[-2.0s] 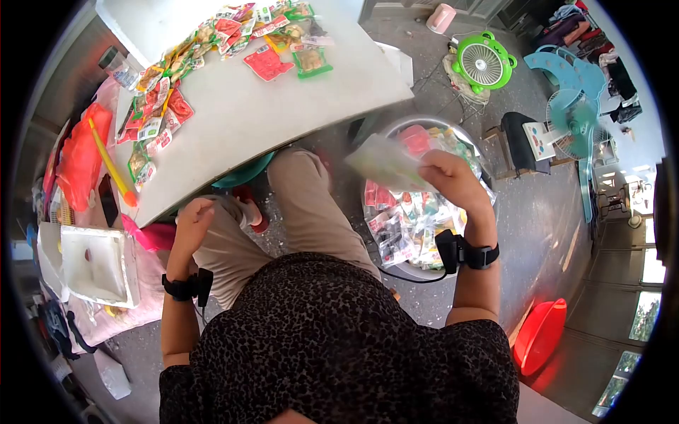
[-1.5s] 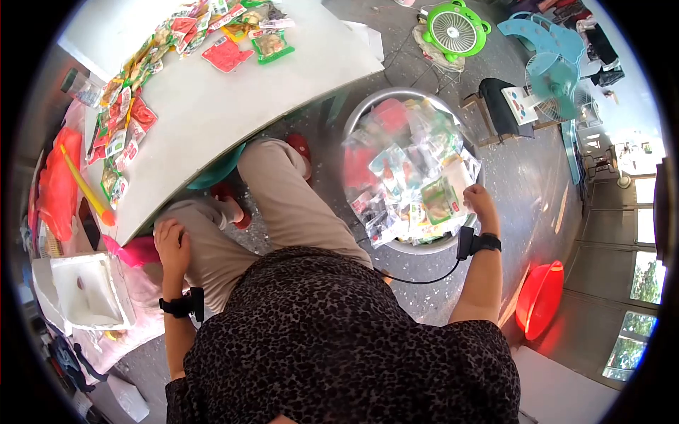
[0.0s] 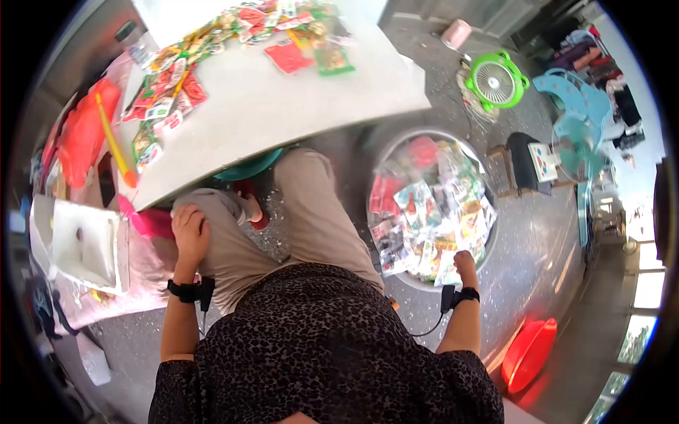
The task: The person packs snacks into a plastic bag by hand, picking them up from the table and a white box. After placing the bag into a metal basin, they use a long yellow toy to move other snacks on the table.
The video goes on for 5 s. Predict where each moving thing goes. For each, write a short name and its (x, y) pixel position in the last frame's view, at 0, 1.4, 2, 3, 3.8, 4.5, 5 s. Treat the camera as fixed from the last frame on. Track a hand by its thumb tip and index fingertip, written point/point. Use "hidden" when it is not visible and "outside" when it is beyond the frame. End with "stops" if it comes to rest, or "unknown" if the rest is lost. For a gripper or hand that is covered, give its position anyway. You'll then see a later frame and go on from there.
clear plastic bag: hidden (101, 250) (101, 245) (167, 210) (179, 152) (189, 155) (207, 136)
green snack packet: (332, 57) (332, 57) (332, 57) (332, 57) (328, 58) (296, 109) (292, 116)
left hand: (203, 223)/(202, 216) (105, 260)/(105, 263) (116, 247)/(106, 238) (180, 216)/(178, 216) (213, 161)/(213, 162) (221, 163)/(219, 163) (235, 143)/(233, 142)
right hand: (456, 257)/(455, 257) (291, 177)/(288, 167) (283, 175)/(278, 165) (205, 192)/(207, 197) (325, 63)/(327, 54) (297, 104)/(304, 76) (306, 106)/(306, 94)

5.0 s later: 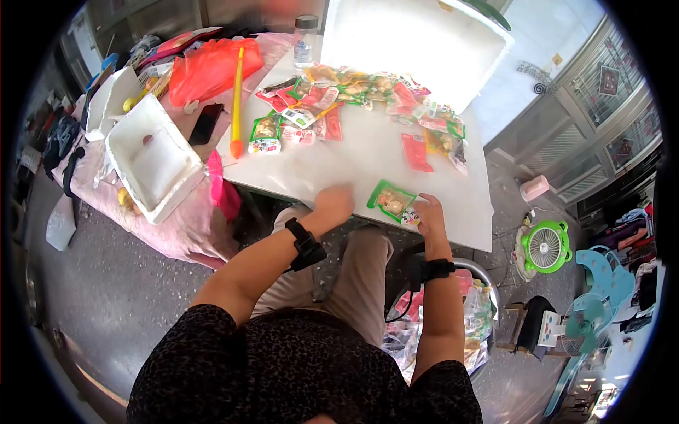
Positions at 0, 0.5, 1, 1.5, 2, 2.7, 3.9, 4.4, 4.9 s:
clear plastic bag: (331, 174) (337, 174) (354, 178) (351, 177) stops
green snack packet: (395, 202) (393, 204) (384, 200) (369, 194) (364, 187) (358, 177) (358, 174) stops
green snack packet: (265, 134) (265, 134) (265, 134) (265, 134) (265, 134) (265, 134) (287, 153) (335, 205) (407, 226)
left hand: (350, 197)/(348, 194) (359, 193)/(358, 191) (373, 207)/(373, 204) (371, 212)/(376, 207) (372, 211)/(378, 203) (371, 208)/(381, 198) (288, 174)/(285, 176) (348, 246)/(350, 239) (361, 209)/(356, 205)
right hand: (413, 204)/(416, 194) (414, 207)/(418, 198) (399, 201)/(403, 192) (392, 210)/(391, 204) (392, 197)/(390, 195) (382, 199)/(385, 193) (362, 210)/(362, 202) (354, 219)/(351, 210) (421, 237)/(417, 225)

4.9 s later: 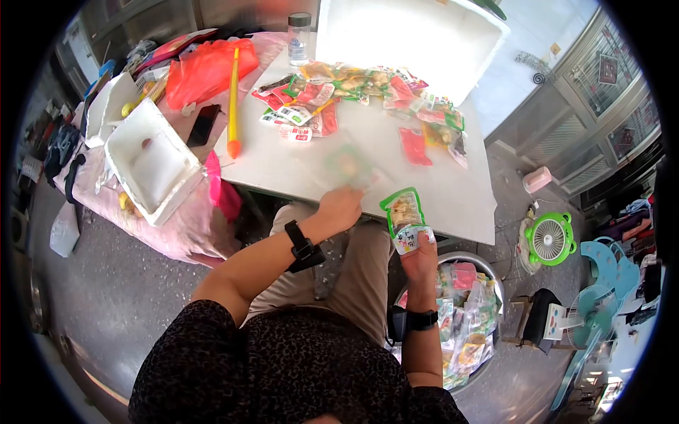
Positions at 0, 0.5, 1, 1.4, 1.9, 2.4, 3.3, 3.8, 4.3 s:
clear plastic bag: (346, 170) (342, 166) (345, 170) (335, 174) (331, 177) (342, 173) (440, 299) (463, 352) (446, 371)
green snack packet: (406, 220) (390, 204) (372, 196) (342, 175) (330, 174) (336, 168) (438, 298) (459, 351) hidden
left hand: (359, 205)/(354, 200) (365, 197)/(361, 196) (367, 202)/(365, 202) (355, 211)/(354, 209) (345, 225)/(350, 212) (333, 196)/(344, 187) (333, 230)/(337, 225) (301, 231)/(305, 225) (299, 230)/(303, 224)
right hand: (421, 231)/(417, 219) (403, 210)/(398, 200) (382, 195)/(378, 187) (369, 203)/(365, 201) (372, 208)/(370, 202) (379, 196)/(378, 188) (458, 310)/(460, 311) (473, 361)/(473, 363) (446, 369)/(447, 368)

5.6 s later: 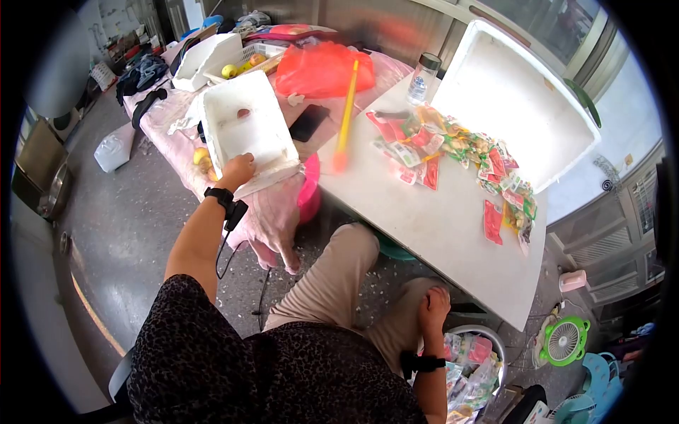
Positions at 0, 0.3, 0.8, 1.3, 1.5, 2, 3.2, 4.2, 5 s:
clear plastic bag: (258, 154) (262, 137) (343, 148) (360, 149) (363, 150) (407, 172) (434, 220) (434, 223) (427, 217)
red snack packet: (430, 174) (430, 174) (430, 174) (430, 174) (432, 176) (436, 183) (447, 262) (428, 227) (417, 219)
yellow and white snack packet: (412, 156) (412, 156) (412, 156) (412, 156) (414, 155) (420, 173) (442, 202) stops
left hand: (253, 164)/(251, 160) (253, 148)/(252, 151) (353, 171)/(349, 169) (372, 172)/(371, 164) (372, 172)/(371, 167) (383, 195)/(383, 186) (433, 253)/(441, 242) (430, 262)/(443, 252) (430, 256)/(438, 246)
right hand: (425, 299)/(429, 292) (426, 298)/(429, 291) (431, 246)/(434, 239) (413, 187)/(424, 169) (410, 185)/(421, 167) (441, 203)/(441, 198) (464, 267)/(461, 264) (449, 246)/(446, 245) (502, 235)/(506, 233)

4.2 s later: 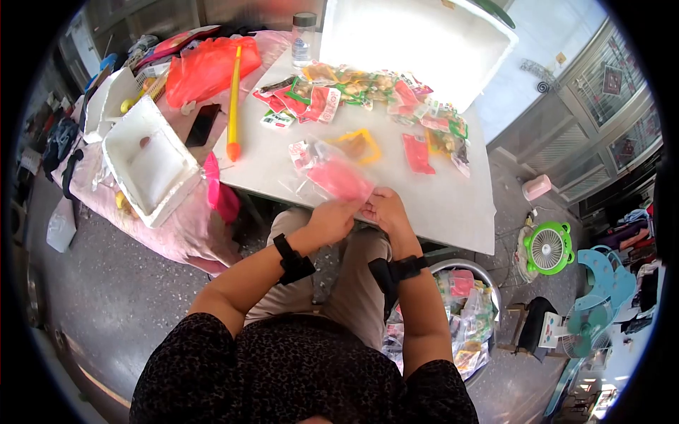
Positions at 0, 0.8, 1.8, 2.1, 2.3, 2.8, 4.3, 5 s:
clear plastic bag: (330, 177) (320, 173) (320, 183) (314, 183) (310, 174) (310, 175) (310, 183) (312, 175)
red snack packet: (343, 181) (327, 178) (320, 187) hidden hidden hidden hidden hidden
red snack packet: (417, 154) (421, 152) (334, 187) (321, 187) (315, 180) (315, 179) (314, 185) (312, 177)
red and white snack packet: (321, 105) (321, 105) (321, 105) (321, 105) (321, 105) (321, 105) (369, 232) (388, 223)
left hand: (350, 217)/(361, 202) (349, 211)/(355, 198) (350, 215)/(349, 212) (344, 214)/(345, 209) (336, 209)/(338, 200) (303, 128)/(308, 120) (366, 258)/(374, 247) (342, 211)/(348, 188)
right hand: (367, 194)/(364, 194) (431, 163)/(435, 160) (357, 207)/(353, 204) (349, 203)/(343, 200) (340, 197)/(334, 192) (348, 194)/(343, 194) (391, 239)/(391, 233) (403, 238)/(400, 227)

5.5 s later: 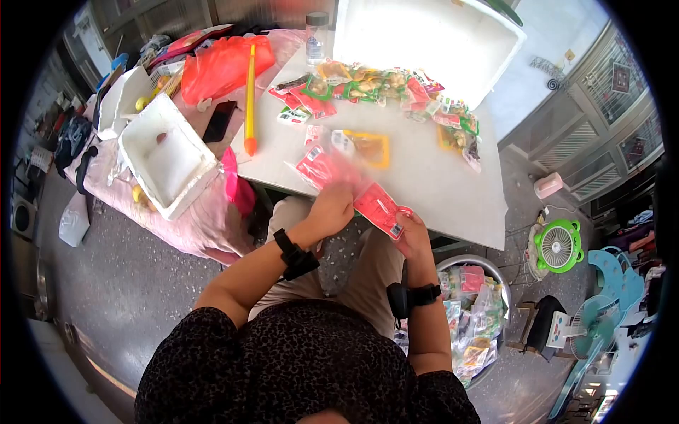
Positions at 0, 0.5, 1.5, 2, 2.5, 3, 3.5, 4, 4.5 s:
clear plastic bag: (330, 167) (328, 162) (330, 174) (352, 152) (373, 192) (383, 215) (456, 223) (494, 316) (456, 363)
red and white snack packet: (382, 210) (359, 193) (332, 172) (351, 152) (383, 191) (396, 213) (445, 220) (491, 316) (456, 360)
left hand: (349, 204)/(347, 203) (347, 208)/(349, 202) (341, 230)/(348, 214) (326, 158)/(335, 146) (368, 189)/(369, 180) (393, 185)/(398, 175) (340, 191)/(343, 184) (306, 227)/(311, 221) (307, 227)/(313, 222)
right hand: (399, 213)/(395, 207) (376, 193)/(369, 187) (359, 198)/(356, 192) (389, 181)/(404, 159) (401, 191)/(405, 168) (430, 199)/(432, 196) (478, 216)/(482, 221) (504, 324)/(503, 328) (472, 369)/(469, 372)

